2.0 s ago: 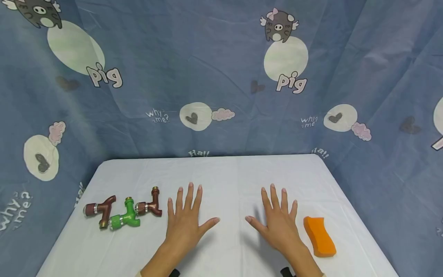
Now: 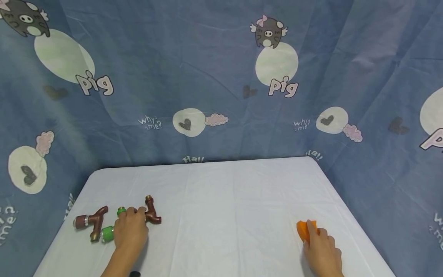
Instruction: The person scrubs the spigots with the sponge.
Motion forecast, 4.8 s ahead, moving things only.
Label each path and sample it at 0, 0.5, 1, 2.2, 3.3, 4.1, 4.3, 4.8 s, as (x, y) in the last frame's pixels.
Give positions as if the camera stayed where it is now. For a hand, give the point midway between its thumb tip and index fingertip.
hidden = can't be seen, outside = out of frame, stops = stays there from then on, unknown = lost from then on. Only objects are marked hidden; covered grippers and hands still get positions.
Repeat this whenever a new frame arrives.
brown spigot: (150, 214) (166, 212) (192, 214) (220, 228) (221, 222) (218, 214) stops
orange sponge: (307, 232) (283, 226) (255, 221) (243, 212) (244, 209) (243, 212) (245, 213) (232, 214)
left hand: (137, 216) (153, 213) (180, 215) (207, 229) (211, 224) (206, 217) stops
right hand: (299, 231) (278, 224) (248, 220) (234, 217) (236, 214) (236, 217) (238, 217) (230, 218)

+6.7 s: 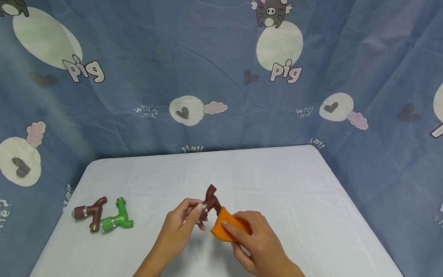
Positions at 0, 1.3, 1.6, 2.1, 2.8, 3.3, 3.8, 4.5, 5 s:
brown spigot: (210, 202) (211, 200) (214, 200) (215, 208) (214, 205) (215, 204) (211, 205) (214, 209) (213, 219)
orange sponge: (228, 226) (221, 223) (221, 222) (234, 211) (233, 212) (233, 209) (230, 218) (241, 200) (230, 209)
right hand: (223, 229) (214, 229) (218, 226) (231, 214) (229, 214) (230, 209) (228, 219) (234, 206) (227, 214)

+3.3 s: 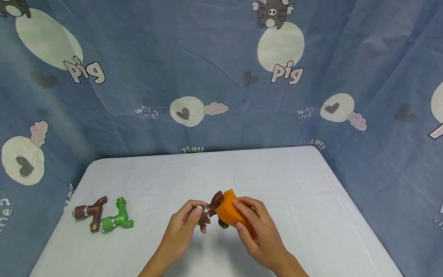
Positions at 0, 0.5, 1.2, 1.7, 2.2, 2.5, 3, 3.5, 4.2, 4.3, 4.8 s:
brown spigot: (214, 206) (210, 206) (214, 211) (212, 221) (216, 220) (212, 222) (209, 207) stops
orange sponge: (232, 211) (229, 220) (240, 203) (228, 211) (244, 202) (231, 212) (242, 205) (234, 208) (234, 211) (238, 208) (231, 209)
left hand: (199, 206) (196, 205) (203, 211) (201, 213) (200, 216) (205, 214) stops
right hand: (229, 212) (227, 221) (233, 208) (225, 216) (237, 208) (225, 219) (234, 211) (228, 214) (228, 218) (232, 214) (225, 216)

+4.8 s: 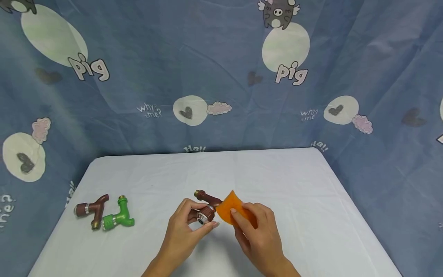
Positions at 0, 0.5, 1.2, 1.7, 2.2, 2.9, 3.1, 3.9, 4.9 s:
orange sponge: (234, 210) (244, 206) (236, 212) (233, 213) (235, 209) (235, 214) (234, 215) (237, 213) (231, 211)

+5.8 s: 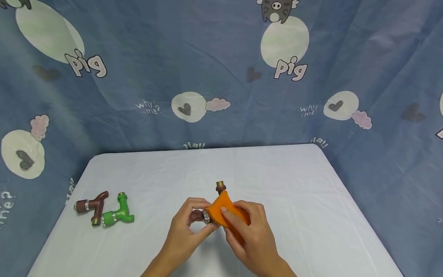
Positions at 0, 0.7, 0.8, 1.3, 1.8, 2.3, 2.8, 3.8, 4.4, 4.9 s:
brown spigot: (210, 214) (216, 206) (216, 206) (214, 205) (208, 209) (216, 210) (217, 212) (217, 213) (210, 214) (209, 211)
orange sponge: (226, 212) (239, 205) (237, 206) (241, 206) (225, 212) (237, 208) (237, 210) (249, 205) (230, 212) (230, 209)
right hand: (218, 217) (230, 210) (228, 213) (231, 212) (216, 218) (231, 212) (229, 214) (241, 208) (221, 219) (222, 217)

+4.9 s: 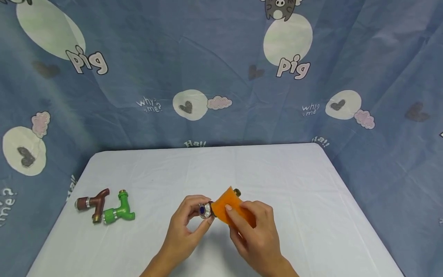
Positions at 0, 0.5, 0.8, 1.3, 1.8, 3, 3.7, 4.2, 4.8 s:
brown spigot: (210, 209) (211, 211) (209, 212) (216, 210) (214, 207) (216, 207) stops
orange sponge: (231, 209) (232, 209) (228, 213) (236, 214) (233, 214) (240, 207) (241, 210) (230, 222) (234, 220)
right hand: (223, 216) (224, 216) (221, 221) (230, 220) (228, 218) (235, 206) (235, 211) (226, 222) (227, 221)

